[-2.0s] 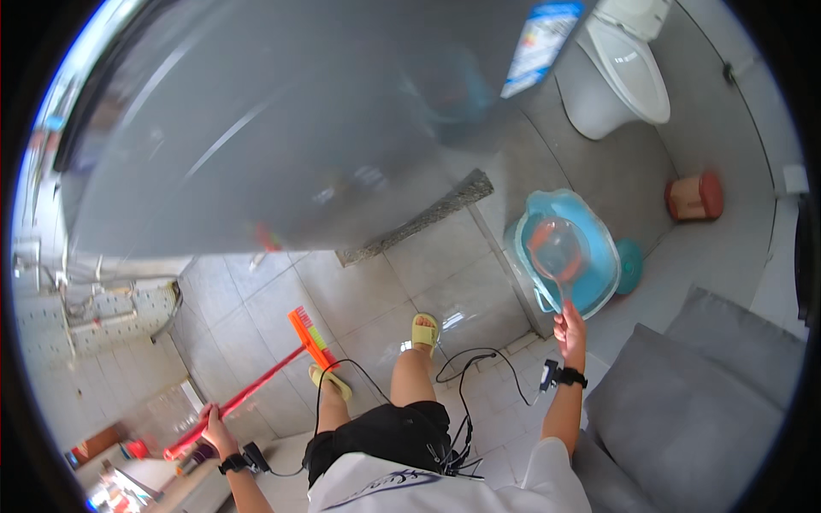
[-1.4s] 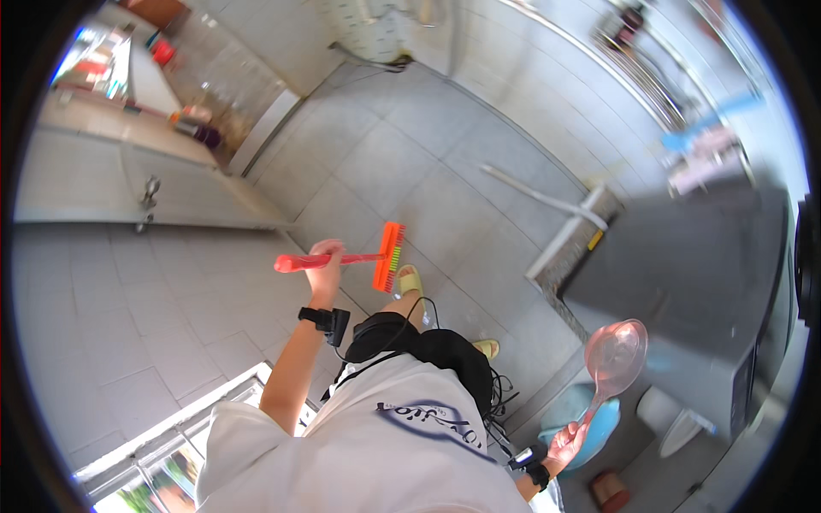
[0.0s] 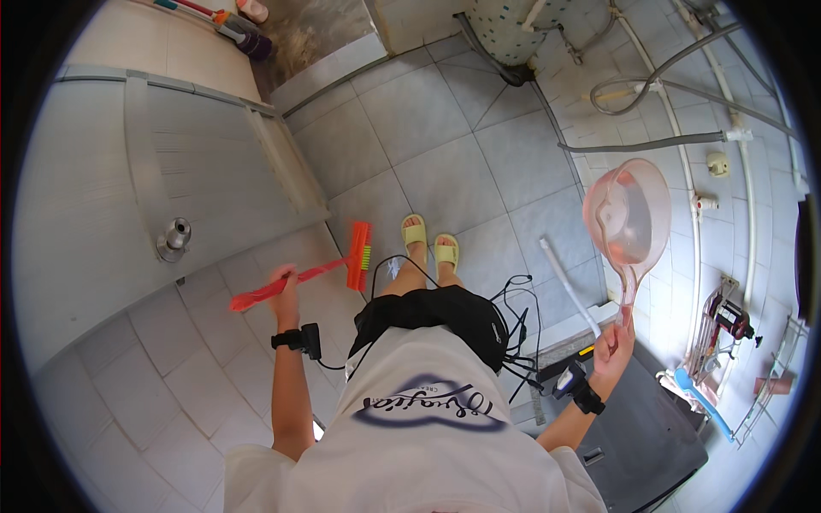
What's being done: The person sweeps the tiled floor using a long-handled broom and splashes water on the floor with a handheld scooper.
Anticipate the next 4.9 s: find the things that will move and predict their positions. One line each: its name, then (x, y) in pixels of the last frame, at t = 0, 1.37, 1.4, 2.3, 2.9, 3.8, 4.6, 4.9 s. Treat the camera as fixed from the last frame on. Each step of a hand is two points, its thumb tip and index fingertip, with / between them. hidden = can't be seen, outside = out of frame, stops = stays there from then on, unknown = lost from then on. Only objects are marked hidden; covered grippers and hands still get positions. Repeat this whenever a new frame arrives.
red long-handled broom with orange head: (312, 273) (327, 248) (328, 246) (333, 270) (331, 259) (331, 258) (344, 272) (349, 288)
translucent pink water scoop: (627, 224) (618, 186) (619, 183) (503, 145) (361, 175) (413, 189) (517, 215) (540, 293)
left hand: (290, 269)/(289, 266) (309, 242)/(310, 239) (310, 241)/(311, 238) (331, 276)/(332, 274) (327, 277)/(328, 274) (320, 277)/(323, 274) (331, 277)/(336, 274) (347, 283)/(349, 282)
right hand: (623, 325)/(623, 300) (633, 275)/(629, 257) (635, 274)/(630, 255) (557, 199)/(548, 187) (383, 177)/(385, 183) (436, 185)/(437, 187) (530, 228)/(527, 231) (544, 316)/(538, 317)

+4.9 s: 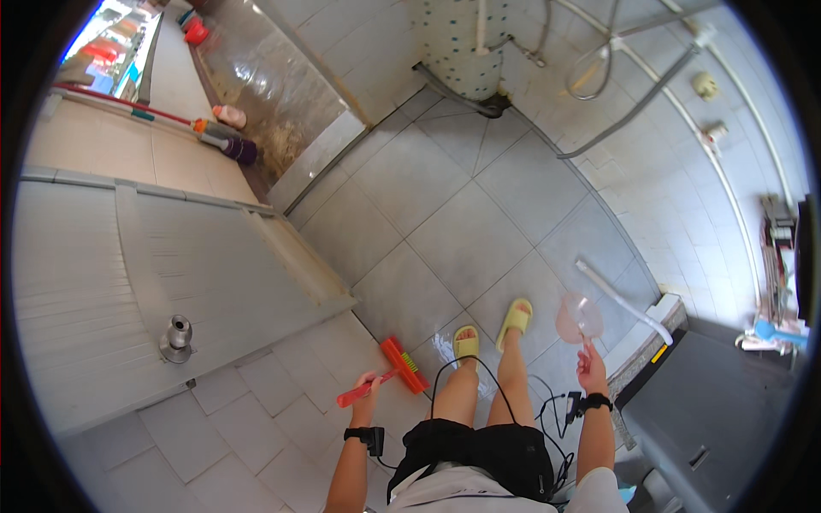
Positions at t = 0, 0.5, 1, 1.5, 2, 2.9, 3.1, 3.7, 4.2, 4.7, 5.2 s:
red long-handled broom with orange head: (378, 381) (416, 369) (468, 418) (520, 425) (519, 453) (384, 412) (362, 399) (351, 378) (326, 350) (314, 330) (319, 332)
translucent pink water scoop: (579, 319) (587, 452) outside (602, 488) outside (653, 459) (652, 405) (477, 289) (339, 282) (339, 251) (375, 240)
left hand: (375, 377)/(376, 375) (421, 358)/(417, 357) (490, 403)/(499, 386) (540, 438)/(537, 418) (532, 453)/(527, 450) (379, 410)/(378, 408) (360, 402)/(359, 401) (355, 387)/(354, 386) (327, 369)/(324, 368) (306, 357)/(303, 355) (309, 355)/(307, 351)
right hand: (592, 341)/(585, 344) (584, 466)/(578, 469) outside (594, 489)/(593, 488) outside (621, 509)/(624, 497) (630, 475)/(631, 459) (530, 340)/(525, 331) (373, 292)/(372, 292) (346, 253)/(349, 256) (394, 255)/(397, 258)

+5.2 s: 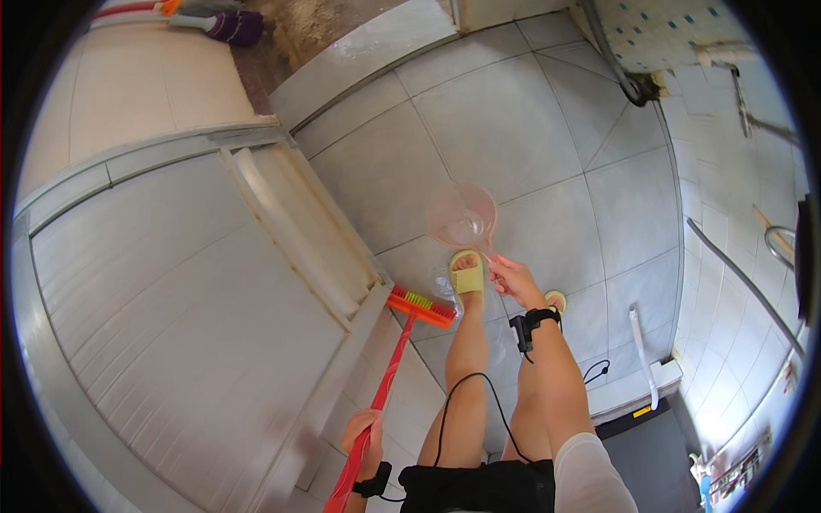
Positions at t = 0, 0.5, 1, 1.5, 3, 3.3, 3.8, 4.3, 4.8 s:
red long-handled broom with orange head: (387, 381) (398, 388) (404, 382) (402, 382) (615, 233) (585, 213) (601, 171) (640, 166) (615, 142)
translucent pink water scoop: (463, 219) (480, 267) (514, 303) (527, 294) (687, 247) (722, 169) (755, 138) hidden (739, 197)
left hand: (378, 417)/(376, 416) (383, 409)/(383, 408) (384, 402)/(386, 402) (382, 400)/(384, 398) (650, 257)/(663, 247) (608, 237)/(618, 219) (584, 180)/(578, 176) (648, 185)/(648, 178) (583, 150)/(581, 146)
right hand: (492, 260)/(486, 256) (517, 315)/(511, 301) (519, 317)/(521, 327) (535, 299)/(534, 300) (668, 321)/(662, 308) (686, 277)/(691, 243) (728, 216)/(731, 204) (776, 276)/(777, 267) (723, 235)/(723, 232)

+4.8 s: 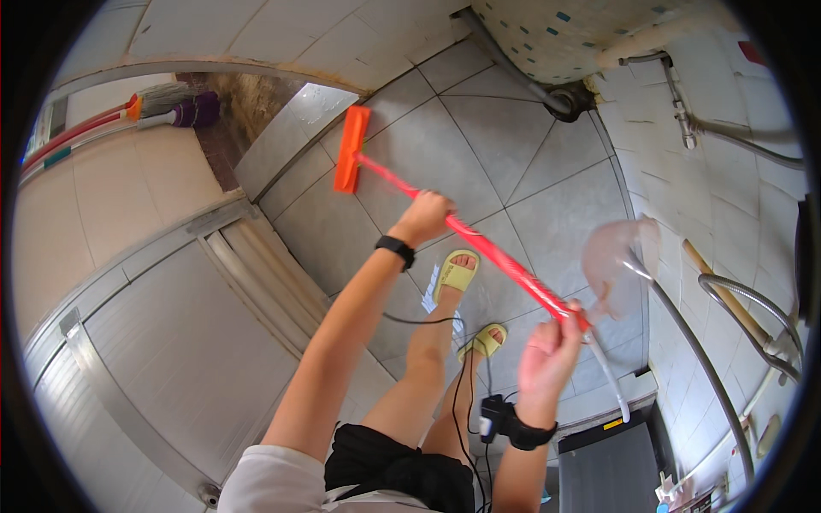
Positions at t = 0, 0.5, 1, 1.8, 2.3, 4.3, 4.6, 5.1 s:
red long-handled broom with orange head: (452, 221) (521, 241) (548, 273) (491, 399) (488, 372) (504, 338) (519, 284) (501, 257)
translucent pink water scoop: (618, 263) (673, 345) (611, 396) (490, 508) (498, 455) (520, 415) (543, 356) (527, 342)
left hand: (452, 217)/(448, 214) (535, 253)/(532, 252) (540, 275)/(539, 275) (484, 418)/(481, 417) (478, 391)/(476, 389) (487, 360)/(486, 358) (496, 283)/(496, 280) (479, 248)/(480, 247)
right hand: (572, 315)/(578, 308) (645, 392)/(647, 376) (588, 420)/(592, 414) (473, 505)/(471, 500) (456, 482)/(458, 476) (478, 462)/(473, 443) (485, 413)/(480, 393) (468, 383)/(459, 364)

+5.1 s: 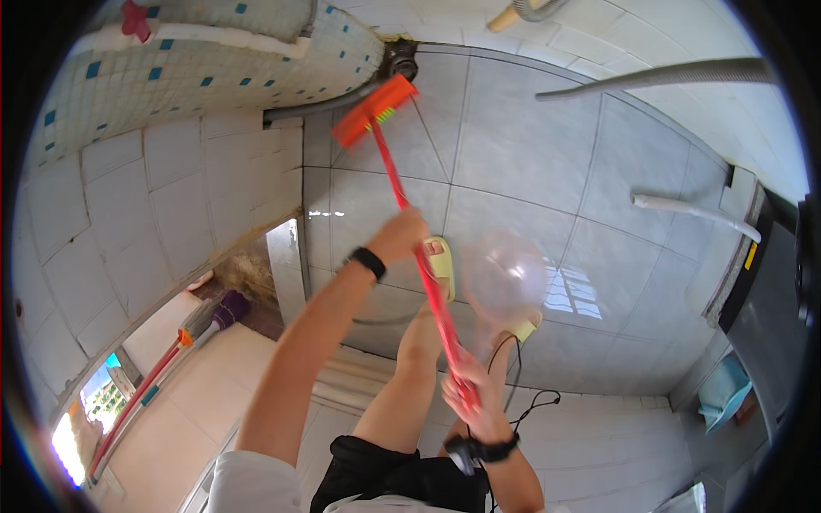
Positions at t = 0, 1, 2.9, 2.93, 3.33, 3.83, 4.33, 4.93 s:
red long-handled broom with orange head: (414, 236) (587, 327) (601, 440) (600, 438) (602, 354) (525, 245) (593, 410) (578, 441)
translucent pink water scoop: (503, 281) (638, 395) outside outside (655, 467) (653, 350) (676, 502) outside
left hand: (417, 242)/(414, 240) (588, 352)/(585, 353) (586, 465)/(588, 464) (585, 461)/(587, 460) (589, 368)/(588, 366) (505, 236)/(505, 235) (582, 409)/(578, 408) (585, 436)/(584, 436)
right hand: (460, 365)/(448, 352) (611, 449)/(604, 434) outside outside (620, 470)/(620, 462) (594, 372)/(589, 363) outside/(626, 509) outside

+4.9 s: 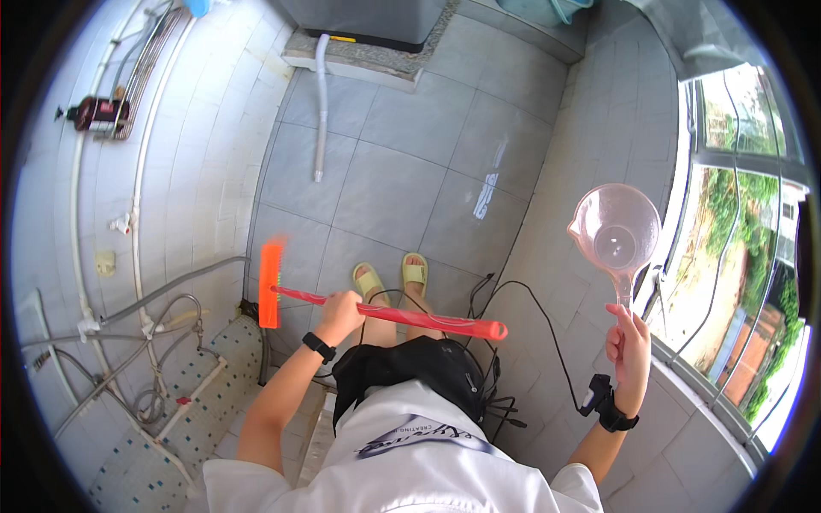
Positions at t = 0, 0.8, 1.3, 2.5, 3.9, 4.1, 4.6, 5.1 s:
red long-handled broom with orange head: (366, 310) (396, 160) (471, 108) (487, 50) outside hidden hidden hidden
translucent pink water scoop: (616, 232) (647, 161) (627, 69) outside outside outside hidden hidden
left hand: (361, 305)/(356, 308) (394, 153)/(385, 158) (472, 103)/(465, 106) (496, 48)/(493, 55) outside outside unknown
right hand: (624, 305)/(612, 307) (671, 203)/(655, 220) (651, 81)/(642, 91) outside unknown

